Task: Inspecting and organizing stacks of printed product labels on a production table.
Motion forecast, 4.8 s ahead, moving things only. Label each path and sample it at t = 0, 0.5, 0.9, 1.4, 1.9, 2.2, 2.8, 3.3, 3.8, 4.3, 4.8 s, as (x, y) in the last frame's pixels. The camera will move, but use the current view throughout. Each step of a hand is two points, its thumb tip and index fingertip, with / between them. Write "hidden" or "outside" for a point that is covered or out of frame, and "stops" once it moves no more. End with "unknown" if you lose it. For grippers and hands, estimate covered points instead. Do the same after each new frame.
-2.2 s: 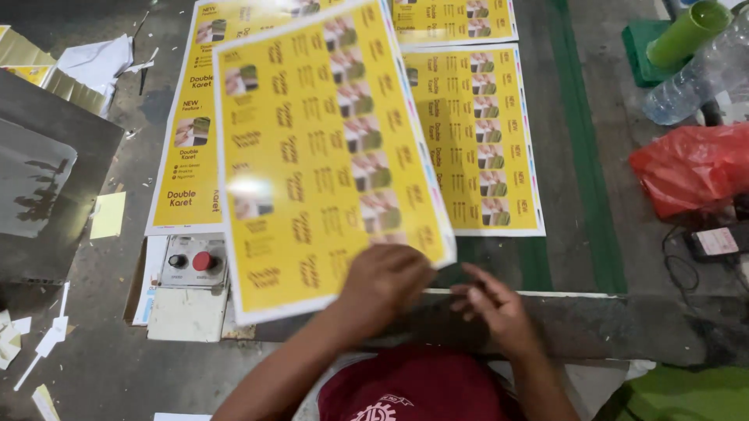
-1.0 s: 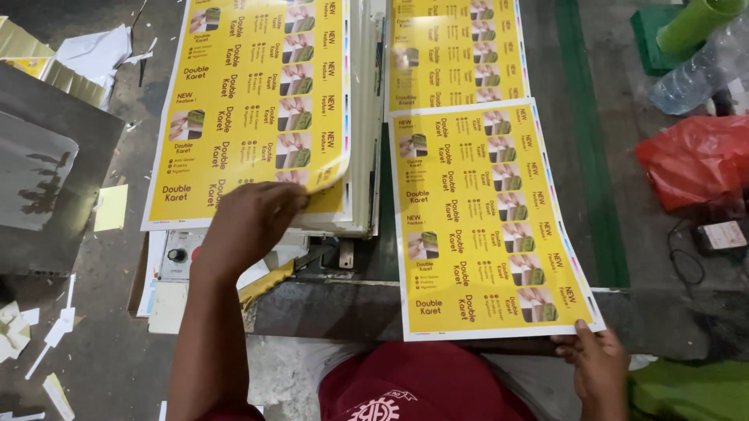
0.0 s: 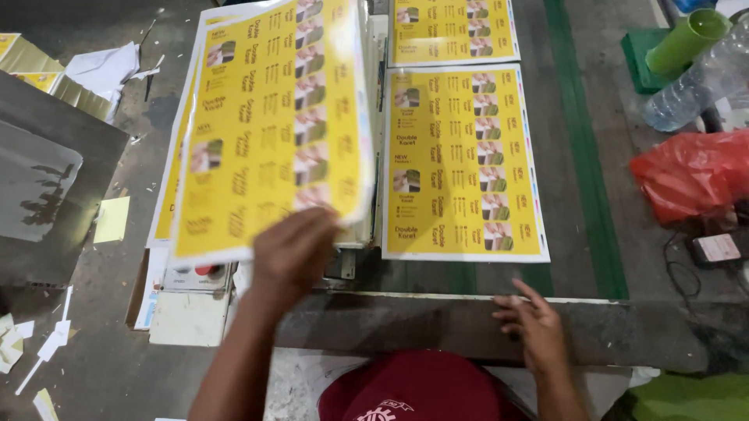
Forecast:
yellow printed label sheet: (272, 131) (357, 183) (438, 206) (490, 222) (466, 202) (463, 171) (463, 40) stops
yellow printed label sheet: hidden (216, 130) (216, 130) (269, 120) (270, 127) (271, 127) (373, 163) (469, 196) (480, 224) (466, 200) (461, 57)
yellow printed label sheet: hidden hidden hidden hidden hidden hidden (253, 111) (253, 111) (253, 111) (265, 115) (315, 145)
left hand: (333, 225)/(334, 225) (464, 311)/(461, 281) (337, 242)/(325, 221) (307, 241)/(307, 227) (302, 226)/(298, 218) (302, 228)/(299, 220) (461, 298)/(459, 274) (352, 235)/(323, 200) (321, 231)/(318, 215) (301, 201)/(298, 198) (380, 261)/(381, 252)
right hand: (516, 300)/(517, 281) (486, 283)/(474, 275) (565, 311)/(561, 299) (580, 337)/(577, 327) (540, 317)/(539, 306) (535, 279)/(537, 267) (479, 291)/(470, 273) (559, 312)/(554, 300) (566, 335)/(560, 326) (535, 305)/(531, 297) (509, 297)/(509, 277)

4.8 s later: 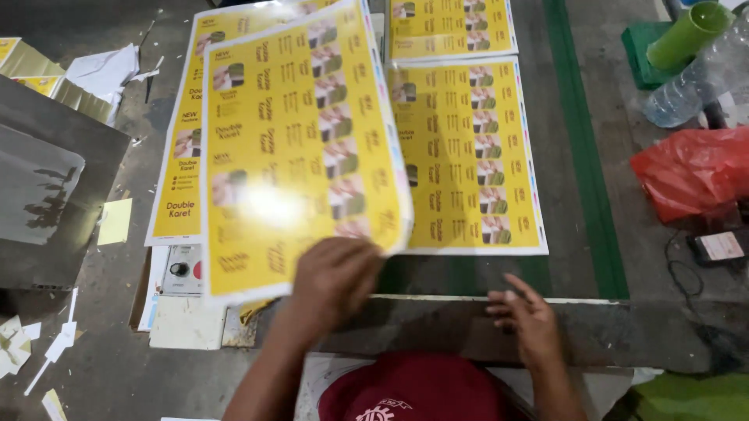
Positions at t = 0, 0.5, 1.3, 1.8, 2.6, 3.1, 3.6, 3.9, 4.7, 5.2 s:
yellow printed label sheet: (298, 152) (378, 180) (493, 228) (464, 209) outside stops
yellow printed label sheet: (185, 134) (185, 134) (185, 134) (259, 118) (286, 151) (369, 196) (479, 224) (473, 222) (421, 8) (421, 8)
yellow printed label sheet: hidden hidden hidden hidden (223, 127) (223, 127) (223, 127) (223, 127) (229, 97) (335, 142)
left hand: (376, 264)/(376, 254) (431, 284)/(430, 263) (329, 234)/(323, 208) (314, 225)/(316, 219) (385, 252)/(380, 244) (411, 278)/(410, 255) (316, 238)/(309, 218) (320, 237)/(309, 212) (290, 230)/(290, 216) (438, 272)/(436, 257)
right hand: (509, 296)/(509, 276) (509, 287)/(498, 278) (595, 335)/(589, 334) (545, 315)/(542, 311) (494, 293)/(489, 272) (522, 289)/(513, 278) (602, 335)/(598, 327) (584, 334)/(581, 328) (543, 279)/(554, 266) (462, 273)/(455, 266)

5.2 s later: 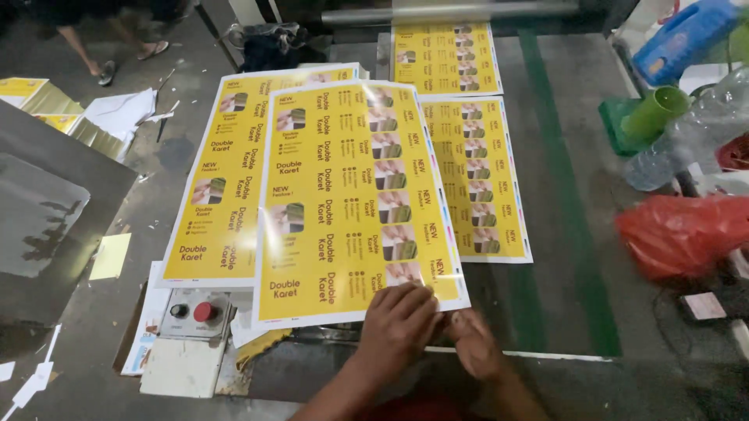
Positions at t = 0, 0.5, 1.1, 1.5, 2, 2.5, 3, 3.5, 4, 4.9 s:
yellow printed label sheet: (351, 199) (418, 209) (474, 256) (465, 253) (444, 209) (441, 68) stops
yellow printed label sheet: (225, 175) (225, 175) (225, 175) (225, 175) (264, 176) (247, 181) (356, 198) (463, 222) (460, 235) (431, 66)
yellow printed label sheet: hidden hidden hidden hidden hidden hidden (225, 178) (225, 178) (275, 170) (332, 209)
left hand: (435, 317)/(433, 302) (366, 297)/(363, 277) (326, 286)/(303, 258) (319, 290)/(306, 269) (306, 288)/(303, 279) (280, 276)/(280, 264) (434, 312)/(433, 293) (351, 295)/(308, 251) (312, 284)/(312, 267) (419, 308)/(417, 293)
right hand: (458, 319)/(451, 312) (509, 321)/(506, 307) (565, 378)/(561, 371) (560, 377)/(556, 366) (526, 310)/(521, 304) (504, 271)/(506, 259) (448, 296)/(440, 300) (538, 324)/(532, 316) (526, 332)/(522, 332) (454, 317)/(446, 300)

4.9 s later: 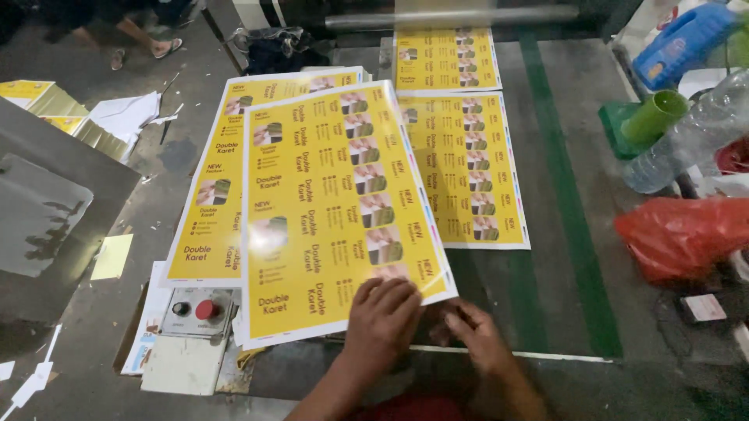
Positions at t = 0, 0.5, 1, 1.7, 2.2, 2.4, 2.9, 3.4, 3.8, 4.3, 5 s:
yellow printed label sheet: (337, 210) (424, 226) (471, 256) (454, 216) (441, 109) stops
yellow printed label sheet: (217, 181) (217, 181) (217, 181) (279, 177) (317, 205) (355, 215) (446, 231) (473, 262) (456, 244) (445, 105) (445, 105)
yellow printed label sheet: hidden hidden hidden hidden (222, 188) (222, 188) (222, 188) (222, 188) (281, 173) (285, 190) (395, 237)
left hand: (421, 309)/(418, 295) (362, 284)/(344, 259) (339, 294)/(327, 269) (325, 280)/(323, 271) (405, 299)/(402, 290) (450, 331)/(447, 313) (369, 296)/(349, 262) (337, 295)/(331, 270) (322, 273)/(320, 268) (338, 288)/(334, 283) (387, 305)/(383, 278)
right hand: (455, 320)/(447, 303) (525, 323)/(516, 318) (556, 363)/(551, 359) (526, 309)/(523, 302) (462, 332)/(456, 307) (465, 324)/(450, 319) (556, 340)/(552, 327) (576, 374)/(572, 367) (540, 352)/(538, 343) (522, 328)/(528, 315) (519, 327)/(517, 305)

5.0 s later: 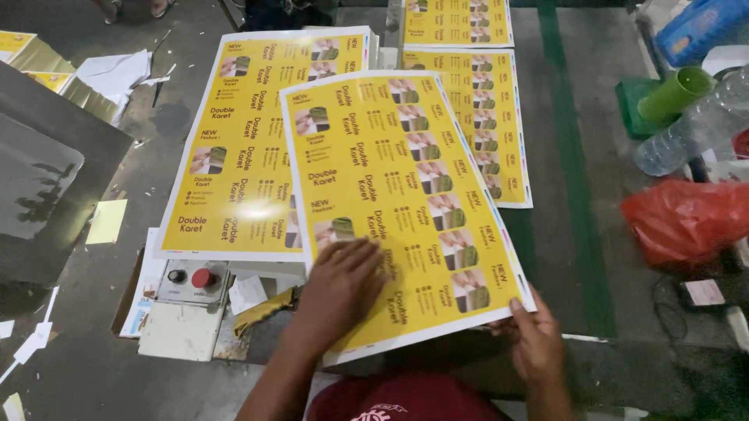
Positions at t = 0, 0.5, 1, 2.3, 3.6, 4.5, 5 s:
yellow printed label sheet: (398, 210) (481, 234) (465, 231) (467, 49) stops
yellow printed label sheet: (246, 140) (246, 140) (279, 136) (389, 200) (461, 211) (462, 80) (462, 80)
yellow printed label sheet: hidden hidden hidden (241, 144) (275, 141) (364, 203) (442, 229)
left hand: (385, 279)/(382, 253) (329, 271)/(321, 231) (304, 240)/(301, 235) (401, 292)/(392, 261) (309, 257)/(312, 241) (455, 338)/(453, 308) (341, 279)/(334, 237)
right hand: (515, 305)/(514, 283) (578, 344)/(584, 322) (542, 341)/(549, 321) (509, 303)/(498, 295) (527, 311)/(524, 308) (473, 308)/(461, 293) (559, 332)/(562, 311)

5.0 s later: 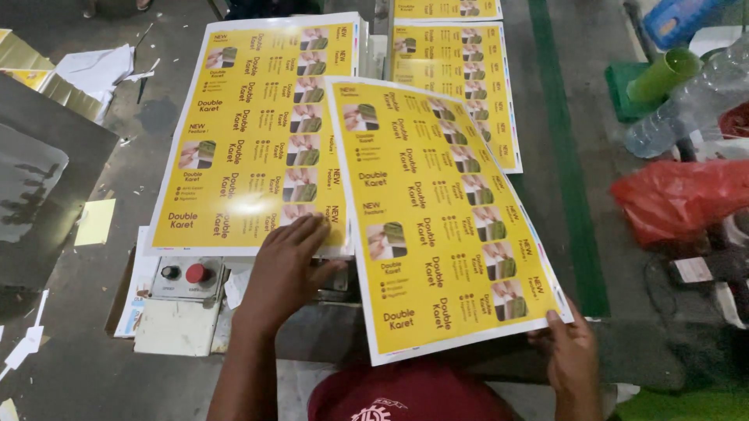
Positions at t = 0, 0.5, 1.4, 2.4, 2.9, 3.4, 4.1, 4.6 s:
yellow printed label sheet: (435, 216) (472, 238) (450, 64) stops
yellow printed label sheet: (260, 131) (262, 131) (291, 174) (464, 226) (465, 238) (451, 195) (462, 141) (462, 141)
yellow printed label sheet: hidden hidden (182, 144) (182, 144) (262, 131) (261, 136) (331, 193) (444, 197)
left hand: (336, 271)/(327, 229) (311, 247)/(308, 237) (369, 285)/(371, 274) (343, 270)/(323, 220) (313, 238)/(311, 230) (302, 246)/(305, 234) (452, 311)/(450, 287) (356, 265)/(345, 235)
right hand: (553, 317)/(556, 296) (567, 338)/(570, 323) (507, 298)/(511, 283) (562, 329)/(559, 323) (549, 340)/(546, 338) (521, 291)/(519, 286) (467, 301)/(451, 282) (546, 310)/(550, 290)

